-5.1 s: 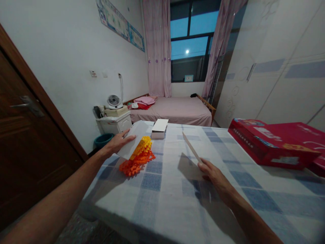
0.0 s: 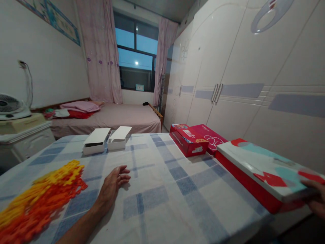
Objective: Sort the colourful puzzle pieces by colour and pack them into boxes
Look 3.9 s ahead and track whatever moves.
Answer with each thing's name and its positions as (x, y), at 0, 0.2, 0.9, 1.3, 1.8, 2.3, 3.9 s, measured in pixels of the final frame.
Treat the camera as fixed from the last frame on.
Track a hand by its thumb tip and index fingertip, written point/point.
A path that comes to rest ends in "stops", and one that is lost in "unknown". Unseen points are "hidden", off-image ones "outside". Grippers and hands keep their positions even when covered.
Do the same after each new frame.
flat white box lid: (121, 133) (121, 133) (121, 133) (121, 133) (122, 132) hidden (109, 137)
white, teal and red patterned lid: hidden hidden (145, 133) (135, 138) stops
bright red open box: (251, 184) (251, 184) (251, 184) hidden hidden hidden (166, 160)
left hand: (122, 168)/(126, 167) (121, 167)/(126, 167) (119, 166)/(127, 168) (118, 164)/(128, 167) (115, 164)/(129, 167) (118, 164)/(129, 167) (106, 197)/(125, 196)

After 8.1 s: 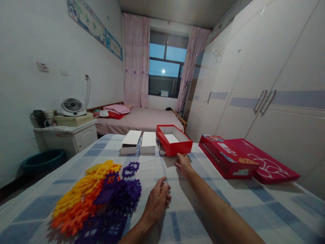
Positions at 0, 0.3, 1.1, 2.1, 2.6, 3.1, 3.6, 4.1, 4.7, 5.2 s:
crimson printed shoebox with hinged lid: (227, 157) (227, 157) (224, 156) (245, 208) (253, 227) (250, 220) (247, 222) (254, 231) (244, 223) (172, 171)
green puzzle pieces: hidden hidden hidden hidden hidden hidden hidden (227, 211) (227, 204) (179, 170)
left hand: (168, 181)/(168, 179) (168, 182)/(168, 180) (168, 182)/(168, 181) (199, 224)/(206, 205) (211, 225)/(224, 217) (216, 224)/(225, 221) (221, 227)/(229, 227) (213, 228)/(221, 227) outside/(221, 235) (173, 205)/(177, 193)

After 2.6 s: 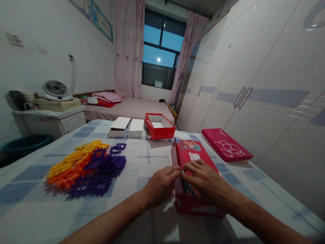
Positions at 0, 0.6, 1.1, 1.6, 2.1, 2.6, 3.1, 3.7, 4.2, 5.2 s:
crimson printed shoebox with hinged lid: (196, 174) (194, 170) (193, 173) (195, 175) (185, 173) (132, 137) (89, 125) (77, 130) (77, 130) (182, 129)
green puzzle pieces: hidden hidden hidden (189, 173) (190, 169) (158, 144) (131, 139) (112, 160) (111, 161) (114, 160)
left hand: (174, 180)/(184, 175) (177, 180)/(184, 178) (181, 181)/(186, 181) (175, 182)/(181, 181) (177, 193)/(179, 184) (146, 166)/(151, 159) (124, 157)/(130, 153) (123, 154)/(129, 152) (128, 154)/(133, 151) (135, 172)/(143, 158)
right hand: (187, 182)/(181, 179) (195, 184)/(185, 171) (195, 206)/(188, 189) (252, 150)/(253, 141) unknown

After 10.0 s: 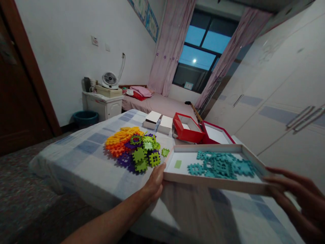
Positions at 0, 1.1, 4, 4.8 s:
shallow beige box tray: (216, 167) (162, 124) (247, 164) (247, 164)
teal puzzle pieces: (221, 165) (153, 147) (163, 151) (160, 152)
left hand: (167, 164)/(169, 164) (162, 159)/(166, 155) (192, 169)/(198, 169) (129, 134)/(126, 128)

